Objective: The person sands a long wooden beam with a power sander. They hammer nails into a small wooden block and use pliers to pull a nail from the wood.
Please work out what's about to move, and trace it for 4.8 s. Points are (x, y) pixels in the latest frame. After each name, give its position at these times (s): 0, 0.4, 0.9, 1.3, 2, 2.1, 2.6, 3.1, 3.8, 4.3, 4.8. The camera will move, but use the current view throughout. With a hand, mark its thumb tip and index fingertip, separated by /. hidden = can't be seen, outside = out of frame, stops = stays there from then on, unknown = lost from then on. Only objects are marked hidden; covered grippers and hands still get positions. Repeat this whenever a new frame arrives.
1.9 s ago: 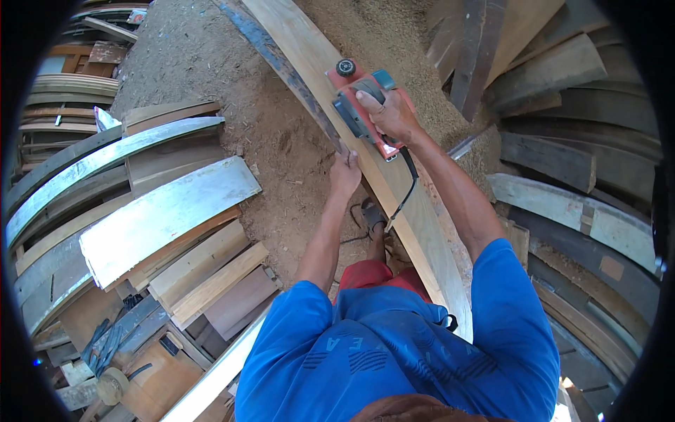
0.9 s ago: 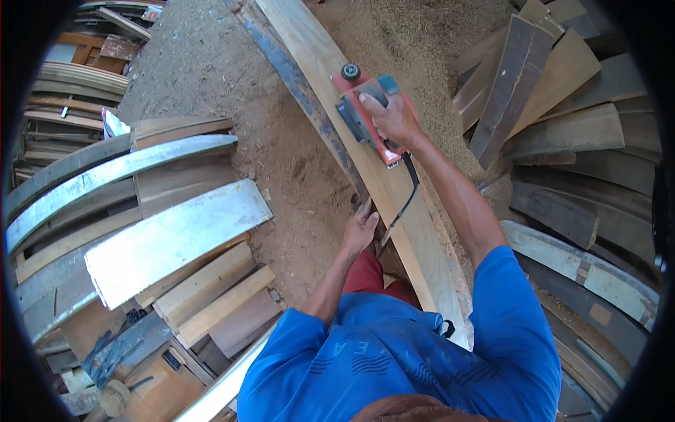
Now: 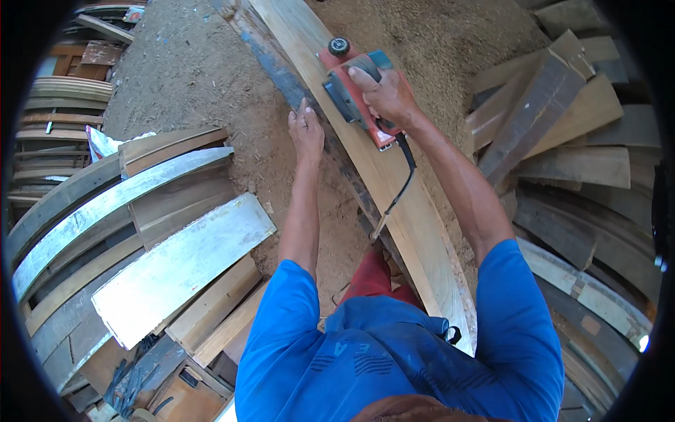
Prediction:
red and teal electric planer: (361, 93) (339, 62) (315, 26) (299, 4) outside outside (442, 147) (465, 308) (440, 393) (427, 404) (443, 410)
black power cord with yellow tape: (382, 224) (365, 195) (338, 143) (322, 110) (321, 68) (321, 66) (377, 224) (424, 368) (414, 395) (412, 404) (428, 411)
left hand: (307, 109)/(303, 99) (289, 74)/(284, 67) (307, 72)/(290, 66) (312, 77)/(293, 68) (310, 77)/(295, 71) (309, 77)/(294, 71) (296, 68)/(284, 70) (385, 179)/(382, 151) (451, 296)/(462, 287) (446, 307)/(463, 298) (447, 362)/(467, 360)
right hand: (349, 70)/(357, 82) (328, 41)/(337, 48) (302, 1)/(319, 25) outside/(304, 3) outside outside (467, 140)/(453, 148) (472, 310)/(461, 312) (443, 394)/(437, 390) (431, 409)/(423, 404) (446, 415)/(438, 411)

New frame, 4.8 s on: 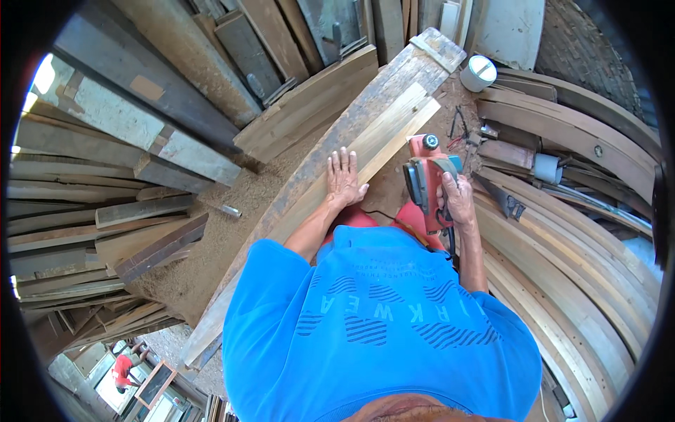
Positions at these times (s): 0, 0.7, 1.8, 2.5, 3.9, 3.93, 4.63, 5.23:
red and teal electric planer: (432, 181) (479, 104) (424, 68) (442, 79) (401, 126) (400, 128) (370, 152) (347, 177)
black power cord with yellow tape: (413, 236) hidden (464, 68) hidden (455, 102) (454, 103) (443, 118) (432, 131)
left hand: (365, 185)/(352, 153) (368, 174)/(360, 148) (437, 123)/(410, 114) (465, 97)/(450, 102) (459, 106)/(452, 110) (459, 106)/(452, 110) (453, 124)/(447, 129) (449, 137)/(445, 143)
right hand: (446, 171)/(440, 188) (475, 103)/(472, 106) (427, 66)/(429, 67) (457, 75)/(451, 73) (412, 124)/(405, 119) (410, 126)/(403, 120) (372, 156)/(364, 150) (343, 184)/(338, 175)

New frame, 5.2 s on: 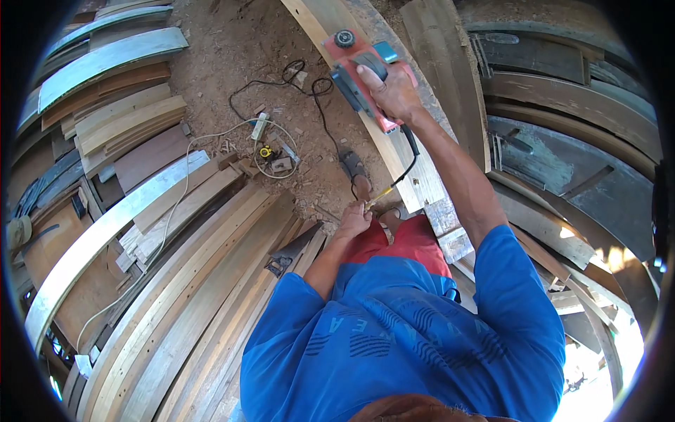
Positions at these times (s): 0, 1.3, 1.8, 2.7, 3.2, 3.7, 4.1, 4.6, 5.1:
red and teal electric planer: (365, 78) (321, 9) outside outside outside outside outside outside outside
black power cord with yellow tape: (381, 195) (353, 151) (330, 129) (213, 31) (281, 68) (285, 59) (273, 47) (272, 34) (258, 18)
left hand: (369, 212)/(364, 205) (330, 186)/(325, 181) (292, 167)/(292, 167) (124, 76)/(116, 80) (221, 107)/(220, 107) (236, 96)/(236, 98) (227, 84)/(226, 86) (228, 69)/(228, 72) (221, 49)/(221, 52)
right hand: (360, 69)/(369, 69) outside/(333, 15) outside outside outside outside outside outside outside

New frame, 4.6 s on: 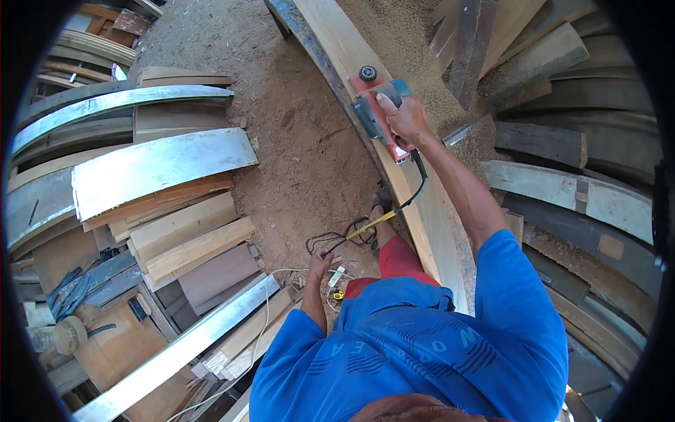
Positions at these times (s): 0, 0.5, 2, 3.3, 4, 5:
red and teal electric planer: (383, 111) (361, 74) (319, 8) outside outside (449, 159)
black power cord with yellow tape: (373, 223) (361, 201) (320, 75) (292, 11) outside (376, 169)
left hand: (331, 253)/(329, 254) (325, 232)/(324, 232) (296, 126)/(286, 129) (291, 20)/(282, 27) (293, 20)/(283, 27) (341, 63)/(343, 43)
right hand: (374, 97)/(388, 106) (354, 55)/(370, 69) outside/(324, 13) outside outside (474, 156)/(461, 159)

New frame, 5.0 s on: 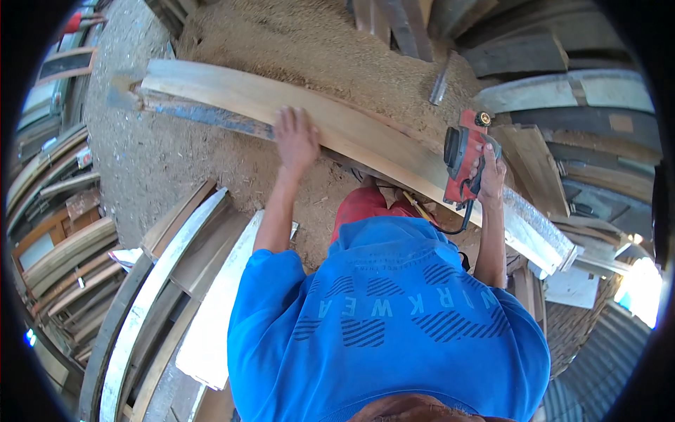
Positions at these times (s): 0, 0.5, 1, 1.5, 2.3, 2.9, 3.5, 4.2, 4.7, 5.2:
red and teal electric planer: (468, 158) (510, 218) (496, 279) (458, 291) (485, 306) (510, 304) (539, 298) (565, 285) (568, 279) (565, 279)
black power cord with yellow tape: (420, 209) (475, 271) (454, 277) (451, 278) (471, 304) (500, 307) (520, 326) (551, 307) (556, 305) (557, 301)
left hand: (312, 129)/(296, 109) (412, 204)/(429, 181) (422, 209)/(449, 192) (450, 213)/(473, 203) (507, 225)/(521, 211) (514, 240)/(530, 228) (518, 253)/(539, 244) (523, 256)/(537, 238) (528, 251)/(539, 237) (514, 262)/(528, 249)
right hand: (488, 145)/(477, 149) (528, 215)/(516, 214) (512, 282)/(504, 280) (469, 297)/(460, 296) (493, 303)/(486, 304) (517, 303)/(509, 305) (545, 298)/(538, 297) (569, 282)/(563, 281) (575, 278)/(569, 276) (573, 277)/(566, 276)

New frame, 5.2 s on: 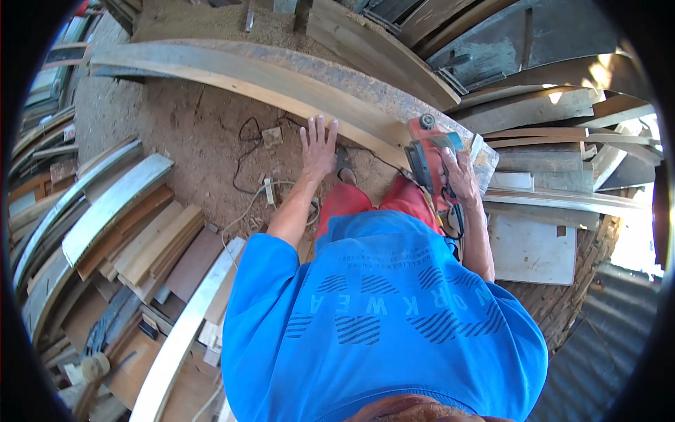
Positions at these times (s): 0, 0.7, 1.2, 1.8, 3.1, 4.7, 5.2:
red and teal electric planer: (435, 160) (454, 174) (424, 181) (390, 158) (309, 111) (224, 84) (210, 81)
black power cord with yellow tape: (435, 215) (456, 212) (476, 228) (407, 206) (387, 183) (277, 125) (255, 108)
left hand: (333, 155)/(335, 121) (391, 222)/(382, 209) (405, 213)/(398, 203) (436, 205)/(427, 188) (388, 187)/(383, 185) (365, 122)/(349, 127) (324, 102)/(311, 108)
right hand: (446, 148)/(440, 161) (459, 176)/(458, 182) (435, 198)/(434, 191) (397, 173)/(404, 169) (304, 112)/(316, 113) (213, 81)/(237, 85) (200, 74)/(220, 77)

